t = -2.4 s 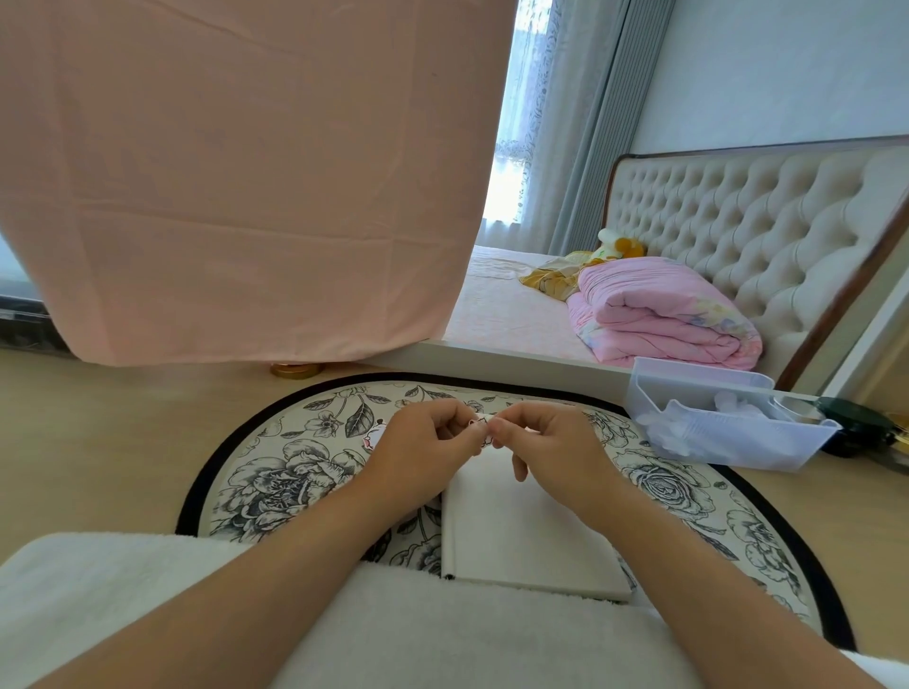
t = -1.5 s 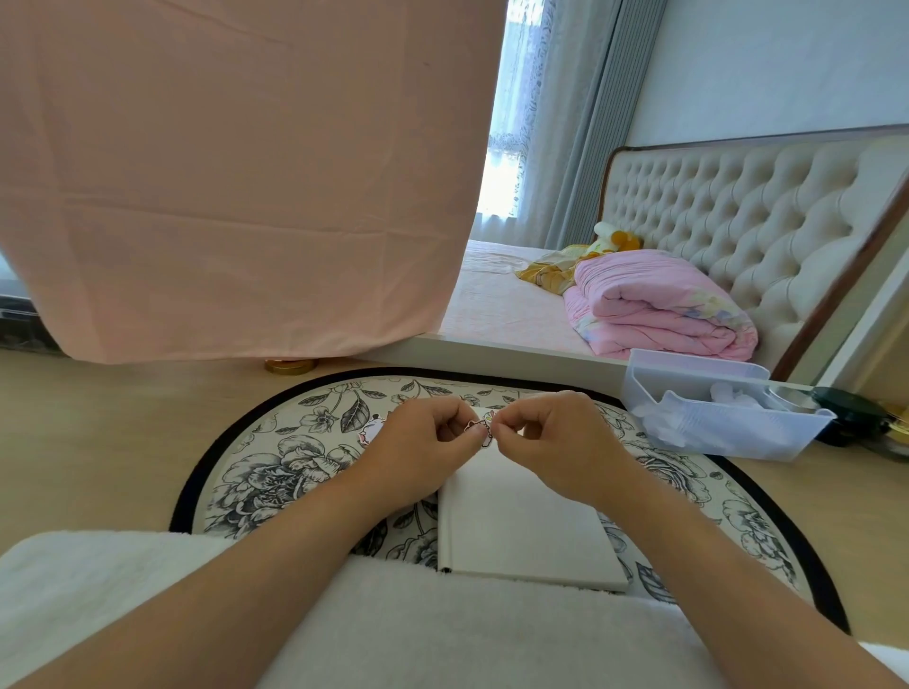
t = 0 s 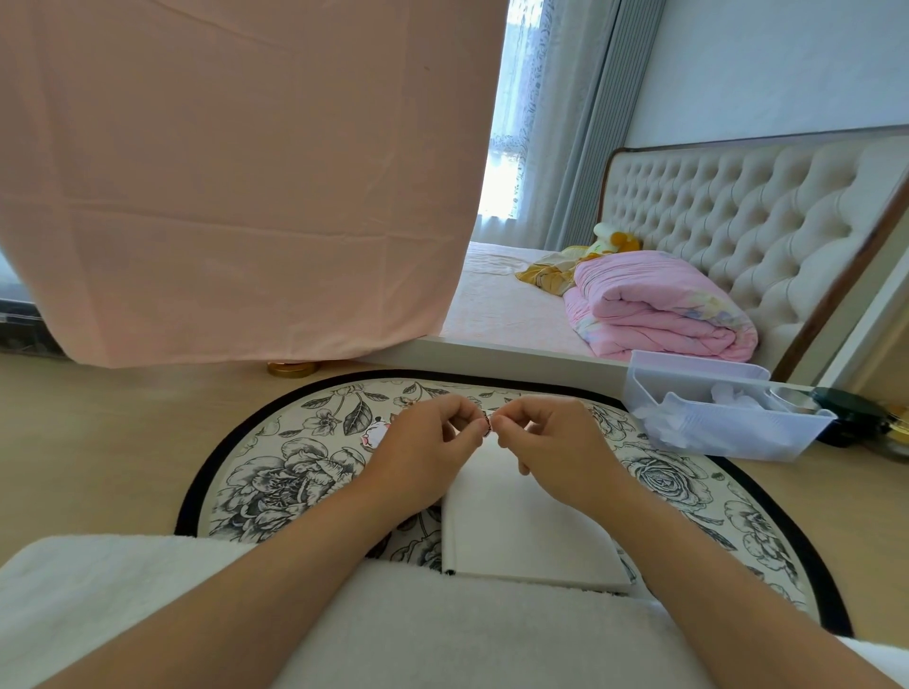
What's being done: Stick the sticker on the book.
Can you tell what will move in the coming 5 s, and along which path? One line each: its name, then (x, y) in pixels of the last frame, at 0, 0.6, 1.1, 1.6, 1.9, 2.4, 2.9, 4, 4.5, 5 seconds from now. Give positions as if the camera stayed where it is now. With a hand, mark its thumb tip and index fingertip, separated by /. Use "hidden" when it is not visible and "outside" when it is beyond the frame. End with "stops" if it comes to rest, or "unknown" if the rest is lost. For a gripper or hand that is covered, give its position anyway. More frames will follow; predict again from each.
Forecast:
small red-and-white cartoon sticker: (487, 420) (485, 419) (488, 417) (486, 410) (497, 408) (574, 398) (582, 403) (504, 398) (508, 406) (526, 411)
white sticker backing paper: hidden hidden hidden hidden hidden (608, 392) (687, 380) hidden hidden hidden
left hand: (483, 422)/(487, 434) (484, 422)/(485, 438) (483, 419)/(489, 431) (484, 413)/(487, 423) (500, 411)/(502, 419) (568, 404)/(564, 415) (571, 412)/(570, 422) (491, 396)/(496, 409) (500, 404)/(501, 414) (507, 437)/(506, 402)
right hand: (496, 419)/(492, 434) (490, 422)/(489, 435) (496, 418)/(494, 438) (493, 409)/(490, 415) (501, 403)/(498, 413) (621, 385)/(621, 395) (689, 370)/(683, 364) (515, 396)/(512, 405) (514, 398)/(517, 398) (529, 398)/(536, 413)

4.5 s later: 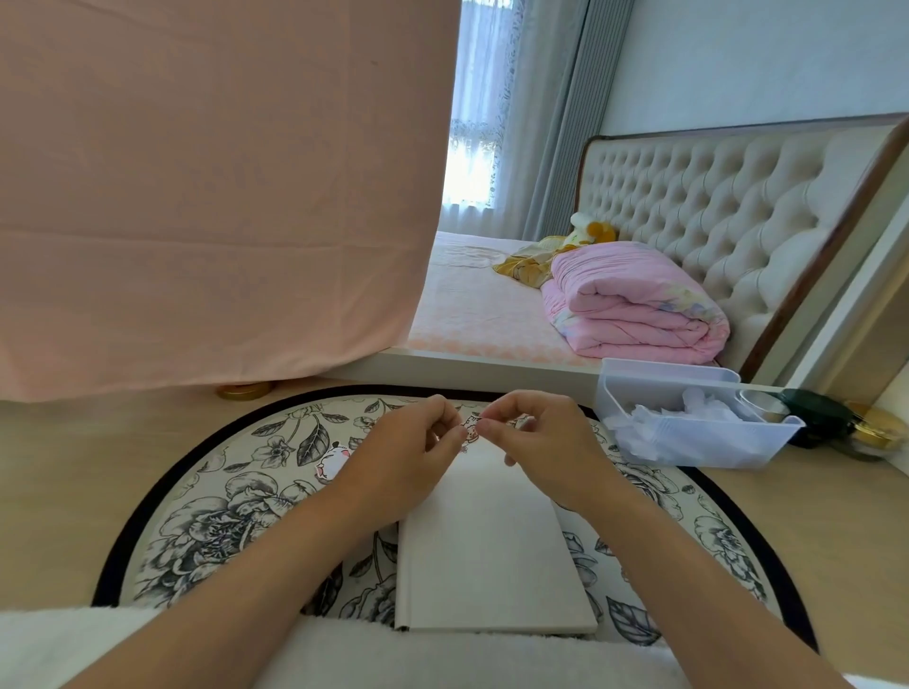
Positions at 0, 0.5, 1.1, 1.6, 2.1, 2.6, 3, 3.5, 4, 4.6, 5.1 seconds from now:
small red-and-white cartoon sticker: (470, 430) (492, 430) (484, 443) stops
left hand: (462, 430)/(462, 441) (471, 462)/(470, 422) (472, 464)/(469, 428) (470, 470)/(492, 438) (468, 471)/(489, 444) (468, 469)/(484, 438) (470, 470)/(495, 438) (470, 472)/(493, 431) (468, 480)/(475, 442) (347, 449)/(362, 423) (325, 466)/(333, 446)
right hand: (476, 422)/(479, 423) (495, 418)/(502, 433) (483, 435)/(497, 452) (483, 437)/(495, 451) (499, 469)/(483, 439) (492, 472)/(488, 432) (493, 469)/(483, 425) (498, 480)/(496, 438) (508, 480)/(500, 456) (415, 460)/(396, 441) (321, 467)/(328, 456)

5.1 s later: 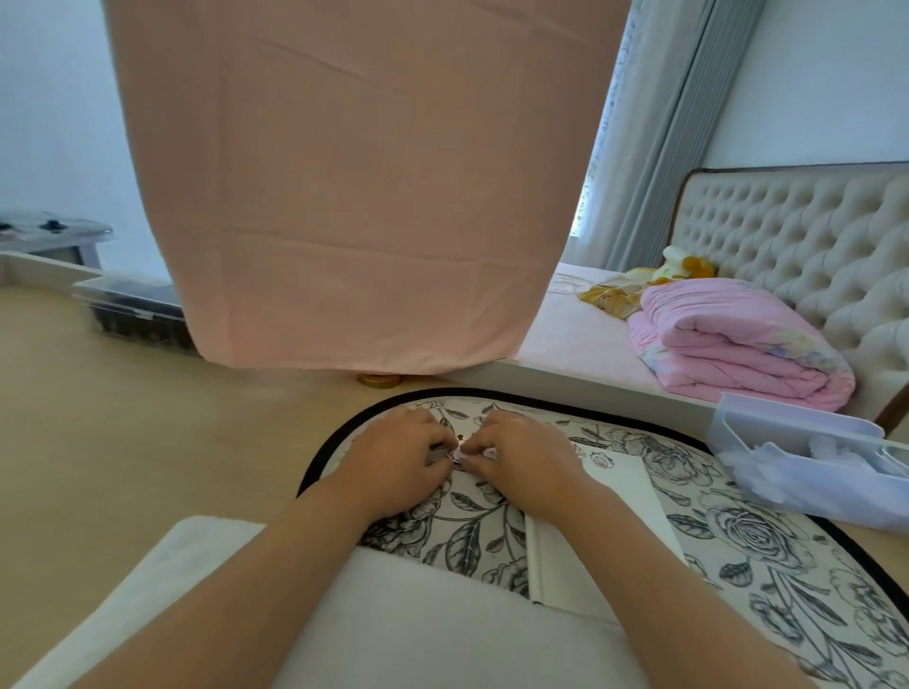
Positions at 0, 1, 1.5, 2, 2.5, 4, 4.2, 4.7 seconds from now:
red cartoon sticker: (459, 453) (551, 450) (611, 449) (597, 463) stops
left hand: (457, 453)/(461, 436) (543, 447)/(553, 441) (615, 446)/(617, 455) (595, 466)/(598, 475) (599, 465)/(602, 480) (594, 457)/(597, 470) stops
right hand: (456, 452)/(457, 445) (572, 439)/(560, 448) (623, 449)/(615, 458) (606, 460)/(605, 469) (606, 463)/(606, 469) (607, 458)/(598, 463) (610, 457)/(605, 467) (607, 459)/(601, 473)

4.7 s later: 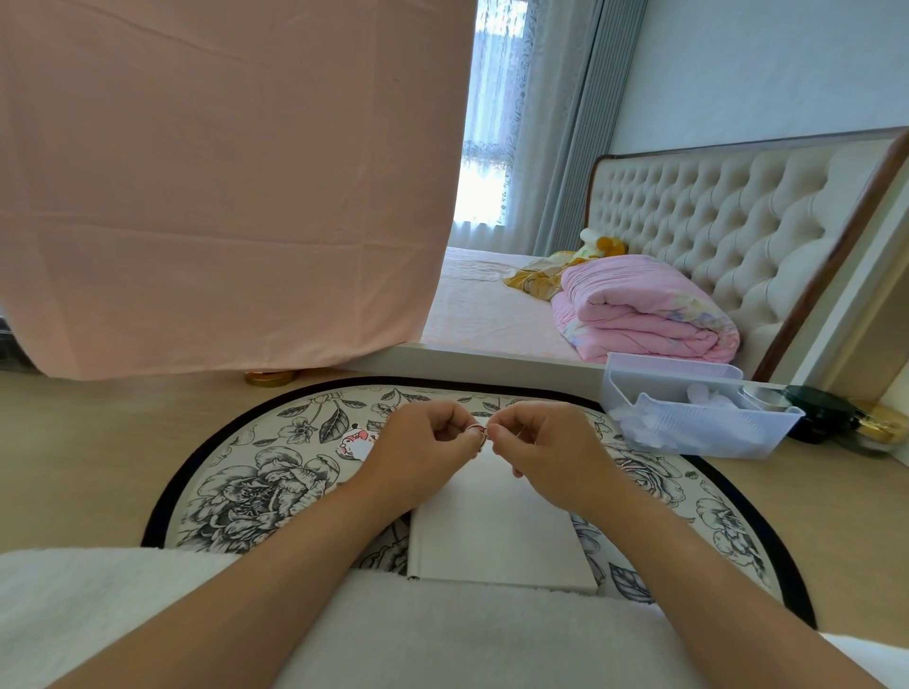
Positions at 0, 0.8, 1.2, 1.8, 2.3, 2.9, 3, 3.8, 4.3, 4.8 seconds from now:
red cartoon sticker: (480, 429) (486, 419) (484, 420) (483, 417) (490, 413) (572, 379) (578, 377) (515, 423) (523, 413) (523, 410)
white sticker backing paper: hidden hidden hidden hidden hidden (584, 375) (612, 370) hidden hidden hidden
left hand: (476, 432)/(481, 445) (483, 423)/(483, 423) (486, 418)/(487, 434) (480, 413)/(483, 426) (483, 411)/(492, 419) (560, 382)/(559, 392) (565, 383)/(566, 391) (509, 411)/(511, 420) (514, 426)/(507, 428) (508, 403)/(512, 417)
right hand: (491, 427)/(484, 441) (496, 415)/(492, 438) (490, 418)/(484, 436) (491, 413)/(485, 423) (498, 410)/(493, 413) (596, 365)/(592, 376) (624, 358)/(621, 367) (556, 379)/(555, 389) (531, 410)/(524, 434) (536, 403)/(536, 429)

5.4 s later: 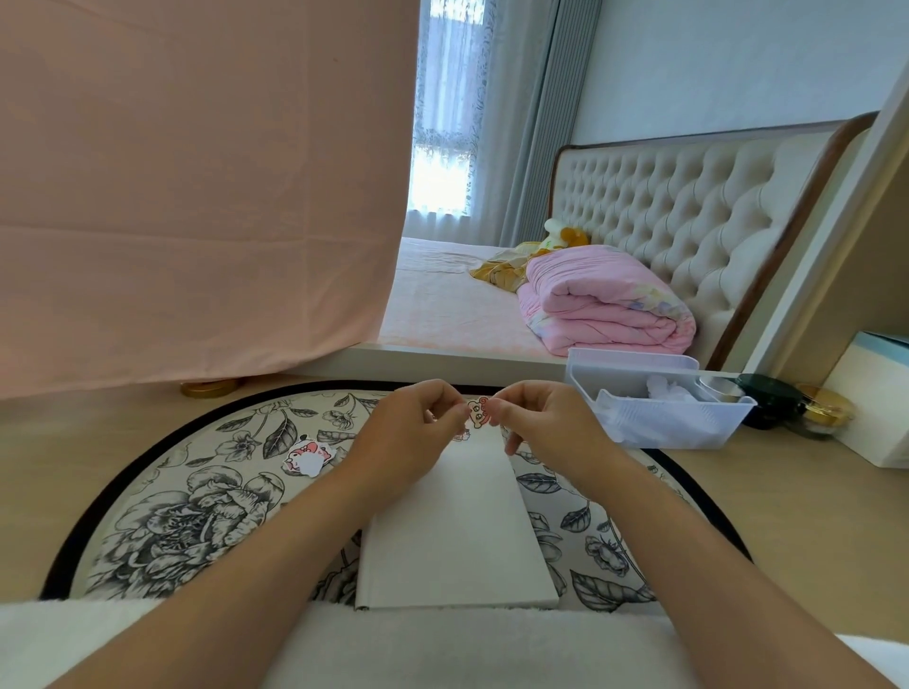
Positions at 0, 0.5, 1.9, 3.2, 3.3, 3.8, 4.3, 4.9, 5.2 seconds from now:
red cartoon sticker: (479, 412) (493, 427) (477, 431) (483, 435) stops
left hand: (465, 405)/(468, 419) (474, 448)/(463, 421) (471, 451)/(481, 439) (472, 447)/(481, 428) (474, 451)/(482, 424) (471, 453)/(487, 437) (431, 426)/(442, 401) (288, 457)/(298, 431) (292, 455)/(299, 435)
right hand: (488, 402)/(490, 414) (495, 414)/(499, 430) (493, 446)/(467, 421) (490, 470)/(484, 432) (489, 472)/(486, 434) (487, 459)/(484, 424) (476, 441)/(470, 410) (305, 448)/(315, 430) (296, 463)/(308, 446)

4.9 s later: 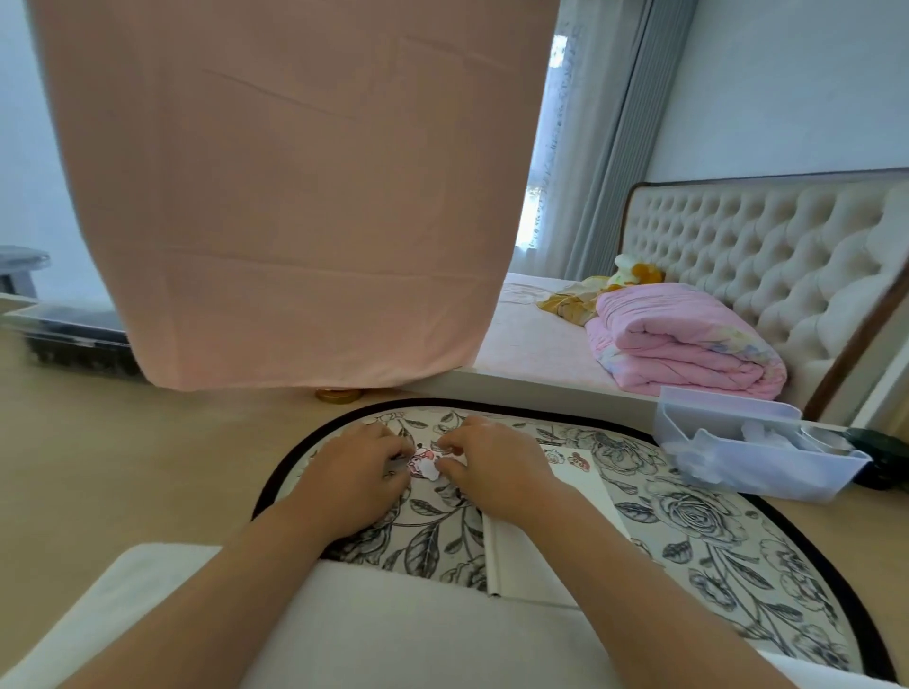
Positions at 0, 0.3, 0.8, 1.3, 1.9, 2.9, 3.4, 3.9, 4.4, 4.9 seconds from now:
yellow cartoon sticker: hidden (424, 461) (461, 457) (463, 456) (467, 457) (464, 468) (464, 461) (466, 463) stops
left hand: (414, 460)/(418, 439) (416, 459)/(419, 442) (444, 448)/(453, 439) (456, 459)/(456, 450) (458, 449)/(456, 450) (458, 457)/(463, 462) (460, 454)/(463, 460) (458, 454)/(460, 460) (460, 461)/(463, 468) (460, 467)/(465, 475)
right hand: (431, 454)/(433, 439) (421, 466)/(428, 453) (464, 461)/(455, 457) (474, 448)/(464, 438) (475, 455)/(473, 461) (471, 459)/(477, 472) (467, 448)/(467, 462) (469, 448)/(466, 465) (473, 459)/(470, 475) (473, 465)/(469, 481)

